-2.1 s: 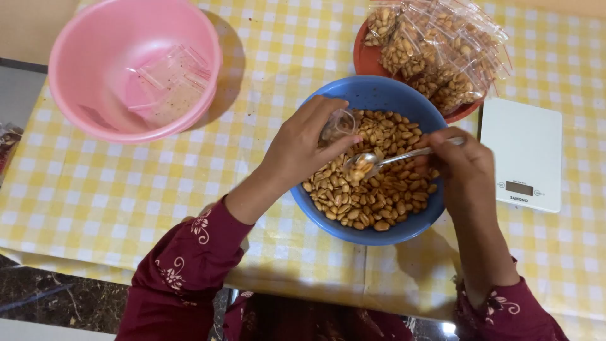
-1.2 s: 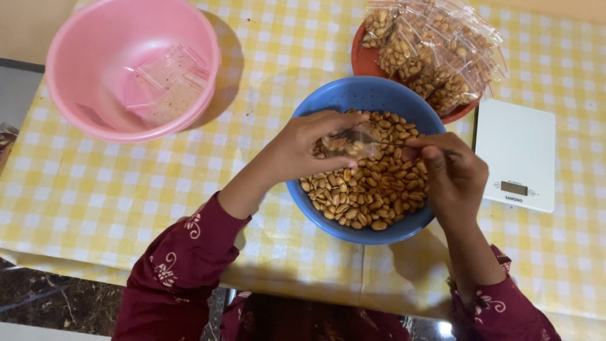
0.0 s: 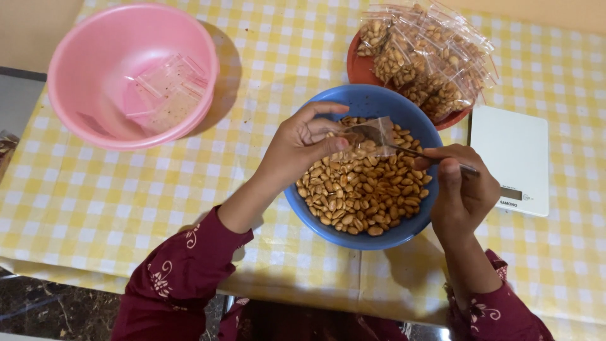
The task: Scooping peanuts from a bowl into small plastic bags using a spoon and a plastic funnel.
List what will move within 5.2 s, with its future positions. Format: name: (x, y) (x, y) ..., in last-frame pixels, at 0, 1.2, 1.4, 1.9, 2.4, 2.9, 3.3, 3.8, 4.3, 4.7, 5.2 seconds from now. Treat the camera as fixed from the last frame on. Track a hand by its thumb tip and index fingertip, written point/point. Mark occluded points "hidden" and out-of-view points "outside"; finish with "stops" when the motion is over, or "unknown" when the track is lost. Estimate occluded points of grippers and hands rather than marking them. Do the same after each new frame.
metal spoon: (405, 151) (408, 155) (397, 169) (398, 164) (385, 149) (367, 180) (393, 166) (416, 151) (391, 152) (405, 155) (399, 159)
small clear zip bag: (363, 139) (363, 144) (345, 174) (336, 166) (329, 145) (328, 141) (328, 138) (336, 158) (329, 158) (330, 158) (328, 162)
left hand: (345, 142)/(347, 112) (348, 158)/(356, 135) (332, 147)/(339, 161) (340, 161)/(336, 154) (339, 149)/(341, 113) (336, 144)/(338, 107) (334, 135)/(336, 105) (341, 143)/(350, 135) (333, 132)/(339, 137) (331, 126)/(341, 142) (336, 129)/(344, 143)
right hand: (452, 161)/(430, 153) (448, 168)/(431, 157) (430, 173)/(410, 170) (450, 174)/(423, 169) (396, 147)/(396, 148) (374, 173)/(367, 174) (431, 151)/(421, 153) (458, 149)/(446, 151) (426, 160)/(413, 156) (446, 159)/(429, 157) (448, 171)/(431, 164)

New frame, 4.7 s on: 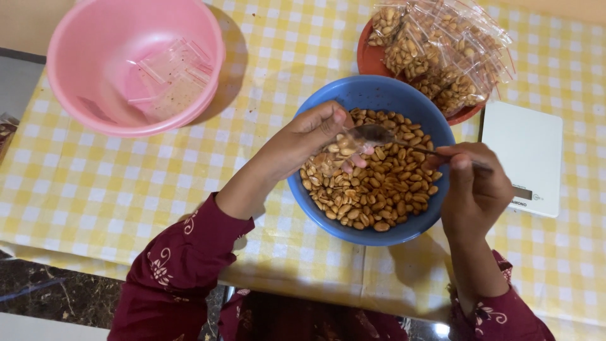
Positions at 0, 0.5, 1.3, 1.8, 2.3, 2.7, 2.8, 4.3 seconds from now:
metal spoon: (419, 150) (412, 154) (374, 171) (419, 151) (402, 137) (420, 147) (417, 152) (411, 171)
small clear zip bag: (341, 151) (339, 155) (338, 132) (336, 128) (338, 142) (336, 143) (338, 146) (338, 158)
left hand: (344, 117)/(352, 134) (349, 120)/(356, 136) (335, 103)/(352, 101) (332, 100)/(349, 102) (338, 109)/(356, 111) (333, 109)/(356, 118) (336, 113)/(357, 123) (348, 126)/(357, 142)
right hand: (462, 155)/(444, 153) (464, 168)/(446, 160) (394, 160)/(380, 163) (461, 140)/(449, 145) (439, 160)/(425, 143) (472, 175)/(454, 163) (475, 177)/(454, 168) (462, 208)/(442, 189)

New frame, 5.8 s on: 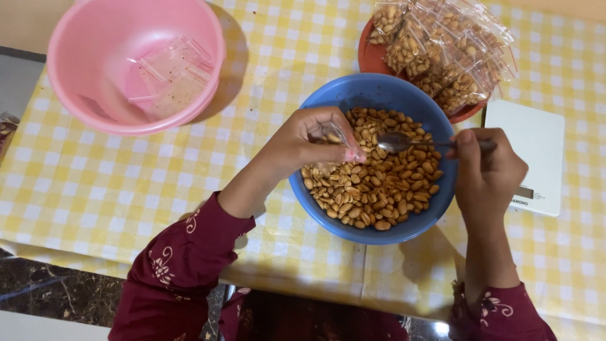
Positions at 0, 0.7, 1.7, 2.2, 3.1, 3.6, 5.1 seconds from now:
metal spoon: (431, 144) (415, 137) stops
small clear zip bag: (334, 147) (339, 145) (352, 165) (354, 167) (360, 169) (364, 170) (373, 172)
left hand: (356, 154)/(352, 148) (357, 144)/(355, 139) (372, 180)/(371, 167) (368, 171)/(372, 171) (369, 167)/(375, 166) (374, 170)/(380, 169) (377, 166)/(387, 163)
right hand: (468, 131)/(459, 140) (456, 128)/(462, 134) (374, 178)/(379, 173) (383, 177)/(380, 173) (378, 176)/(380, 171) (380, 173)/(385, 173) (384, 173)/(388, 171)

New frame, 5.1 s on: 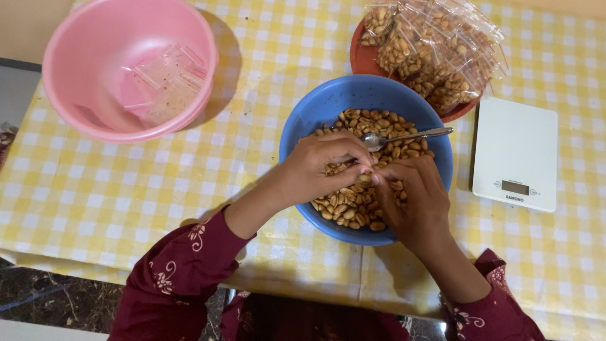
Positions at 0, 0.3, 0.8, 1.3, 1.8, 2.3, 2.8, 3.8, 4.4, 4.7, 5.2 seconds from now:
metal spoon: (404, 137) (404, 137) (404, 137) (404, 137) (404, 137) (405, 139) (423, 128) (415, 157) (406, 158) (402, 167) (402, 168)
small clear zip bag: (362, 172) (367, 173) (372, 174) (400, 159) (451, 100) (447, 94) stops
small clear zip bag: hidden hidden hidden hidden hidden (179, 73) (184, 70) (391, 149) (377, 143) (396, 147) (385, 150)
left hand: (366, 167)/(375, 164) (369, 171)/(376, 172) (371, 171)/(376, 171) (348, 136)/(346, 137) (140, 53)/(146, 51) (187, 106)/(181, 83) (160, 83)/(166, 82) (357, 153)/(386, 151) (386, 175)/(381, 157) (385, 177)/(389, 170) (378, 171)/(364, 182)
right hand: (374, 173)/(378, 171) (373, 176)/(375, 174) (373, 174)/(379, 174) (431, 158)/(438, 165) (471, 105)/(465, 104) (444, 126)/(442, 120) (451, 124)/(459, 118) (419, 150)/(417, 131) (387, 169)/(396, 166) (380, 176)/(389, 173) (378, 172)/(389, 176)

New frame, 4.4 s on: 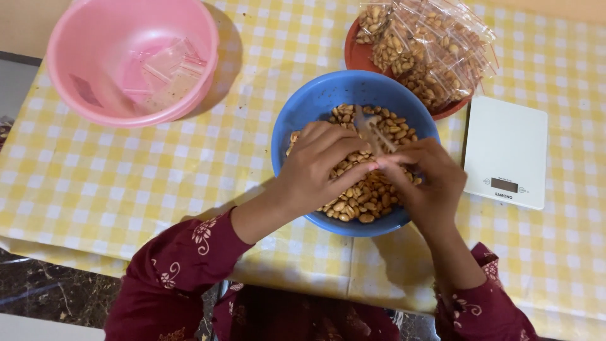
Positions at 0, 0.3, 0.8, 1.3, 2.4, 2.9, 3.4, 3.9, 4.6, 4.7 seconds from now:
metal spoon: (393, 148) (389, 157) (388, 157) (385, 156) hidden (413, 145) (416, 154) (387, 167) (390, 150) (390, 151)
small clear zip bag: (367, 135) (385, 140) (375, 142) (361, 143) (376, 166) (362, 154) (348, 147) (361, 162) (310, 109) (300, 104)
left hand: (375, 165)/(370, 148) (374, 168)/(378, 161) (367, 163)/(353, 172) (367, 172)/(352, 176) (383, 175)/(394, 149) (378, 166)/(369, 142) (364, 154)/(353, 120) (373, 172)/(377, 150) (328, 113)/(321, 92) (319, 101)/(309, 79)
right hand: (377, 161)/(386, 158) (370, 168)/(378, 166) (367, 164)/(379, 168) (368, 170)/(372, 173) (385, 169)/(382, 178) (429, 154)/(439, 150) (493, 188)/(480, 176) (398, 176)/(391, 166) (397, 144)/(398, 146) (401, 142)/(398, 145)

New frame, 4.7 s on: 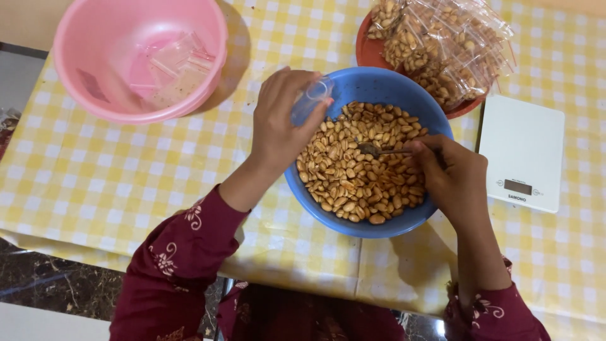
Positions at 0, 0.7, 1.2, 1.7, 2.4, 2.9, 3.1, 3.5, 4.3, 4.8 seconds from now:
metal spoon: (402, 152) (401, 158) (422, 154) (412, 156) (385, 164) (400, 160) (428, 149) (411, 160) (382, 168) (383, 165)
small clear zip bag: (311, 101) (346, 145) (352, 152) (357, 156) (338, 129) (336, 129) (338, 136) (349, 151) (337, 131) (335, 128)
left hand: (330, 99)/(321, 75) (363, 147)/(359, 124) (362, 154)/(365, 134) (370, 168)/(370, 132) (358, 138)/(340, 100) (353, 140)/(342, 103) (356, 146)/(350, 111) (368, 163)/(364, 118) (357, 144)/(343, 99) (355, 140)/(330, 92)
right hand: (413, 142)/(409, 145) (419, 144)/(413, 143) (454, 131)/(447, 126) (446, 156)/(444, 146) (392, 159)/(391, 158) (423, 146)/(428, 135) (465, 136)/(471, 134) (438, 175)/(440, 178) (404, 157)/(396, 159) (412, 151)/(406, 151)

